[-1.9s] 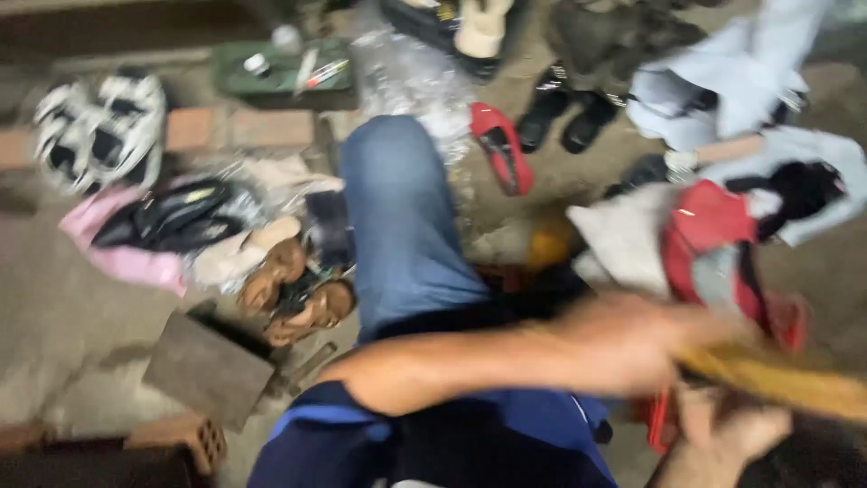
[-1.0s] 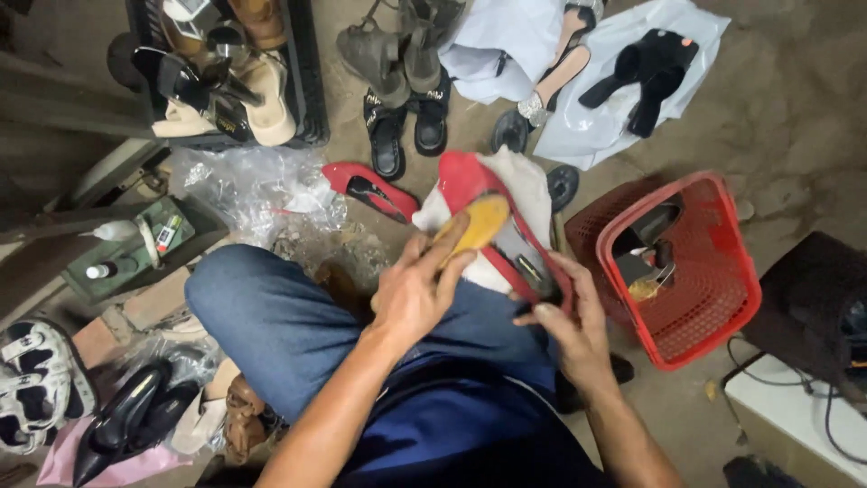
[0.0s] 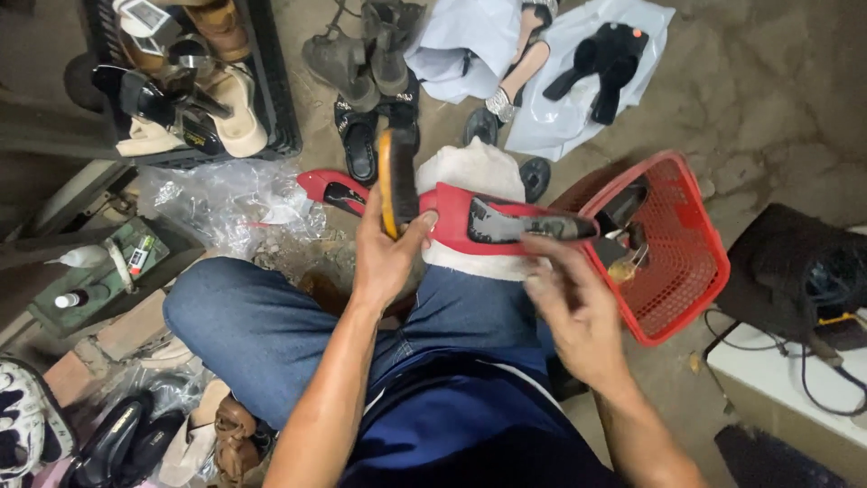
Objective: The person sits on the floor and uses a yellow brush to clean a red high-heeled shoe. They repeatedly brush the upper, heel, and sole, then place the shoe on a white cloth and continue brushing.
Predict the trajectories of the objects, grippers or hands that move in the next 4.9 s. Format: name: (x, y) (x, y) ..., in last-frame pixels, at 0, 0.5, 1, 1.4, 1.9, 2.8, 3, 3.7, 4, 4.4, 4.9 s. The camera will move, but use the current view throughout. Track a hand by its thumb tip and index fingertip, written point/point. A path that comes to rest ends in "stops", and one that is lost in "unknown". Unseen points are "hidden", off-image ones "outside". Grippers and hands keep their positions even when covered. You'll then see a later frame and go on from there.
yellow shoe brush: (396, 183) (390, 195) (438, 227) (424, 195) (412, 179) (435, 184) (438, 200) (443, 186) (451, 197) (508, 247) (433, 194)
red high-heeled shoe: (504, 224) (494, 232) (474, 217) (489, 227) (500, 235) (492, 229) (490, 233) (496, 247) (498, 227) (493, 215) (497, 234)
left hand: (434, 221)/(397, 173) (426, 232)/(382, 176) (443, 245)/(430, 212) (422, 219)/(407, 185) (421, 220)/(404, 183) (442, 233)/(437, 201) (453, 262)/(447, 240) (441, 209)/(435, 201) (440, 220)/(435, 198) (486, 289)/(488, 276) (435, 221)/(425, 184)
right hand: (538, 272)/(544, 238) (468, 209)/(434, 211) (499, 176)/(446, 198) (501, 194)/(443, 205) (489, 229)/(443, 224) (567, 217)/(476, 212) (572, 231)/(479, 243) (566, 244)/(492, 231) (596, 209)/(488, 215) (590, 215)/(487, 227) (508, 267)/(499, 228)

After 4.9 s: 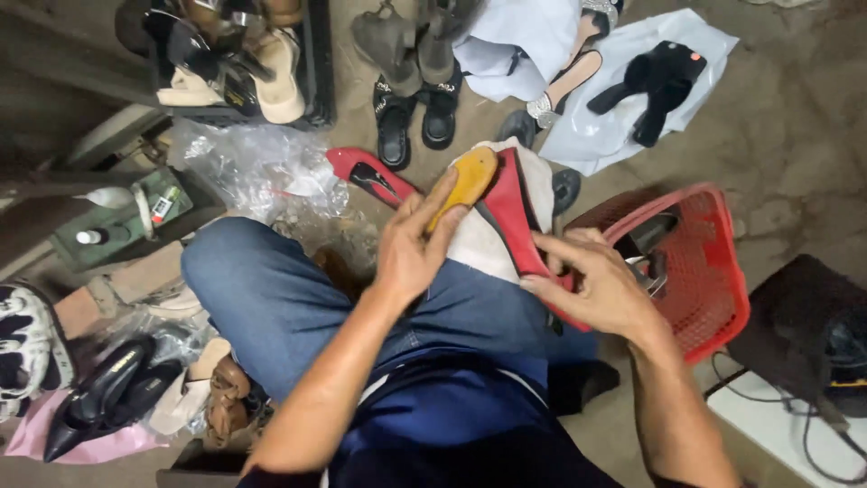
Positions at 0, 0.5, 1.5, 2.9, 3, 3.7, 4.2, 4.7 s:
yellow shoe brush: (465, 186) (503, 224) (497, 224) (468, 272) (461, 246) (526, 283) (527, 264) (516, 253)
red high-heeled shoe: (523, 237) (525, 258) (535, 248) (537, 200) (533, 184) (497, 188) (504, 188) (507, 183)
left hand: (462, 214)/(458, 174) (503, 242)/(495, 197) (483, 231)/(481, 198) (468, 290)/(463, 247) (465, 276)/(457, 246) (493, 286)/(482, 267) (486, 264)/(483, 255) (486, 263)/(489, 247)
right hand: (529, 273)/(526, 231) (504, 248)/(492, 208) (513, 248)/(517, 203) (490, 265)/(502, 244) (483, 271)/(496, 254) (514, 278)/(512, 257) (528, 294)/(544, 279) (524, 293)/(544, 286)

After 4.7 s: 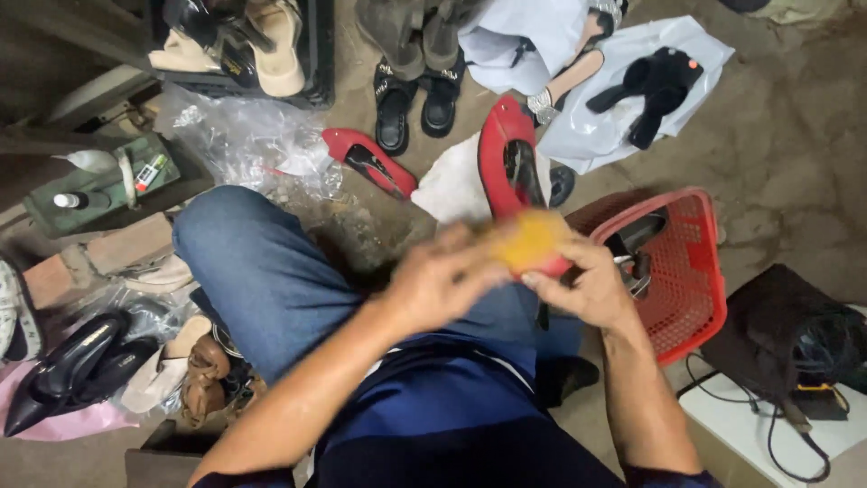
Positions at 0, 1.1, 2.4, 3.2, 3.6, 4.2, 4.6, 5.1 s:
yellow shoe brush: (519, 244) (465, 163) (479, 136) (455, 149) (493, 117) (497, 151) (369, 223) (420, 126)
red high-heeled shoe: (513, 176) (514, 217) (509, 218) (513, 209) (527, 215) (523, 235) (485, 202) (491, 209)
left hand: (489, 252)/(492, 237) (471, 199)/(460, 159) (479, 169)/(478, 146) (456, 161)/(462, 135) (482, 162)/(487, 130) (475, 191)/(489, 149) (380, 241)/(363, 197) (411, 176)/(411, 156)
right hand: (522, 285)/(542, 280) (499, 216)/(495, 192) (480, 214)/(476, 187) (489, 210)/(479, 182) (502, 220)/(489, 197) (484, 236)/(470, 207) (463, 217)/(447, 187) (461, 217)/(448, 186)

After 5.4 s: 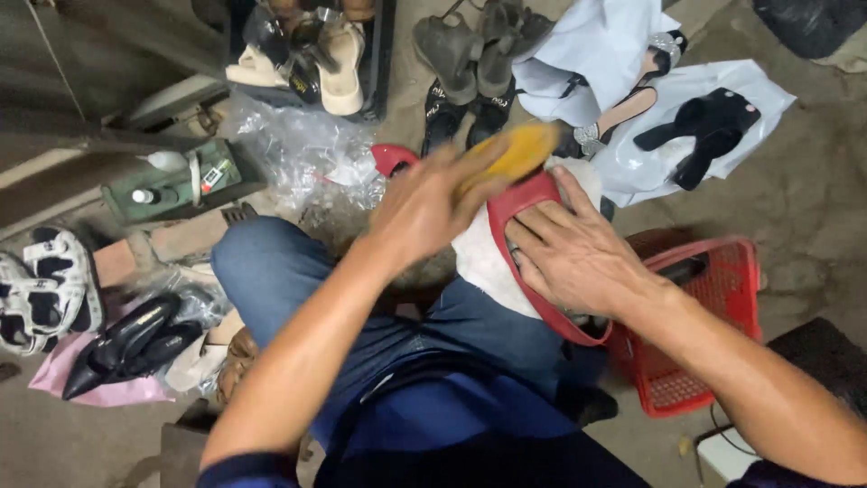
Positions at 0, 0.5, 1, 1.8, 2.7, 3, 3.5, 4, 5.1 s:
yellow shoe brush: (509, 159) (555, 177) (518, 244) (529, 219) (565, 193) (564, 192) (560, 226) (549, 213) (531, 275)
red high-heeled shoe: (547, 258) (585, 260) (572, 249) (575, 255) (612, 162) (618, 158) (613, 162) (621, 156) (569, 263)
left hand: (494, 196)/(496, 169) (545, 209)/(552, 180) (519, 260)/(518, 217) (527, 237)/(524, 198) (545, 227)/(549, 187) (550, 236)/(553, 195) (546, 257)/(549, 218) (543, 261)/(540, 221) (529, 295)/(532, 254)
right hand: (517, 260)/(506, 230) (557, 251)/(548, 226) (548, 245)/(549, 225) (556, 252)/(555, 224) (608, 164)/(634, 130) (603, 164)/(649, 133) (598, 167)/(649, 139) (606, 157)/(650, 131) (556, 280)/(546, 235)

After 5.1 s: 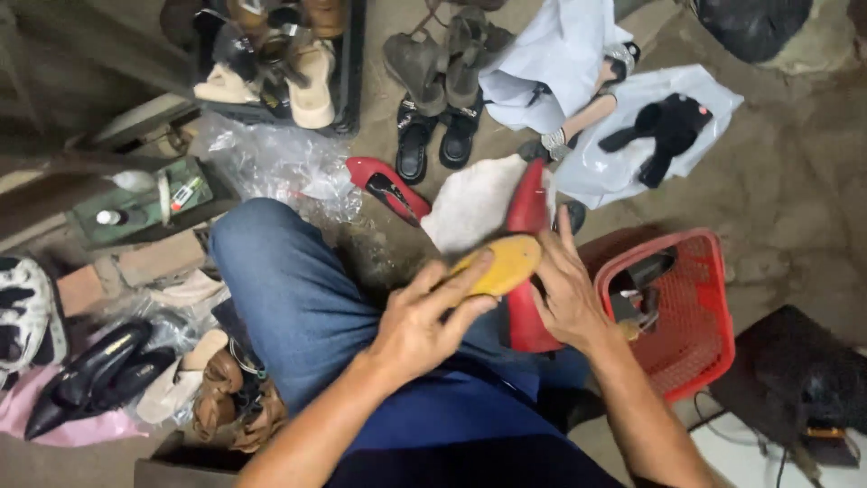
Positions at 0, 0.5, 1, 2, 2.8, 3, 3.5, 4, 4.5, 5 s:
yellow shoe brush: (494, 267) (473, 218) (447, 245) (437, 230) (447, 224) (438, 223) (437, 244) (456, 273) (490, 316) (512, 225)
red high-heeled shoe: (534, 258) (527, 273) (547, 257) (532, 260) (536, 262) (530, 266) (537, 297) (551, 314) (545, 205) (548, 236)
left hand: (493, 288)/(494, 247) (464, 243)/(459, 199) (443, 275)/(436, 233) (431, 251)/(424, 210) (438, 258)/(429, 216) (434, 259)/(424, 218) (426, 277)/(414, 237) (454, 315)/(465, 290) (474, 337)/(483, 294) (486, 253)/(500, 216)
right hand: (522, 275)/(510, 232) (513, 293)/(489, 266) (535, 340)/(522, 283) (494, 220)/(478, 231) (509, 249)/(501, 243) (503, 261)/(492, 233) (459, 329)/(467, 279) (472, 325)/(466, 300) (556, 231)/(548, 256) (630, 234)/(530, 218)

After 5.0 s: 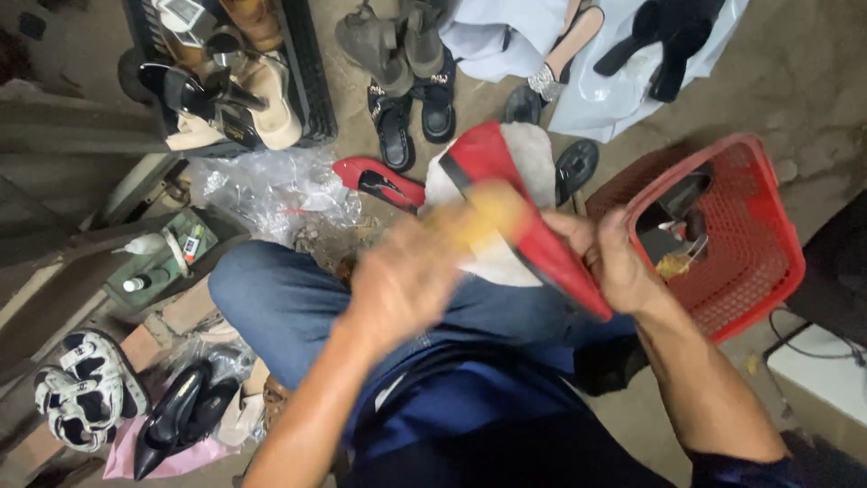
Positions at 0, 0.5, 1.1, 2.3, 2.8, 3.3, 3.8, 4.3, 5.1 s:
yellow shoe brush: (481, 221) (466, 237) (432, 204) (439, 231) (460, 218) (455, 238) (421, 150) (432, 209) (437, 250)
red high-heeled shoe: (526, 221) (508, 242) (516, 244) (522, 252) (518, 275) (508, 263) (494, 228) (510, 220) (517, 258)
left hand: (463, 257)/(465, 215) (443, 253)/(445, 221) (459, 261)/(460, 244) (443, 262)/(425, 217) (468, 253)/(452, 206) (459, 255)/(437, 207) (429, 181)/(408, 140) (440, 235)/(411, 192) (426, 277)/(418, 235)
right hand: (614, 200)/(506, 202) (609, 216)/(499, 218) (610, 238)/(520, 232) (506, 262)/(495, 209) (488, 262)/(465, 234) (487, 252)/(462, 223) (503, 256)/(464, 226) (471, 210)/(454, 182) (456, 249)/(440, 230)

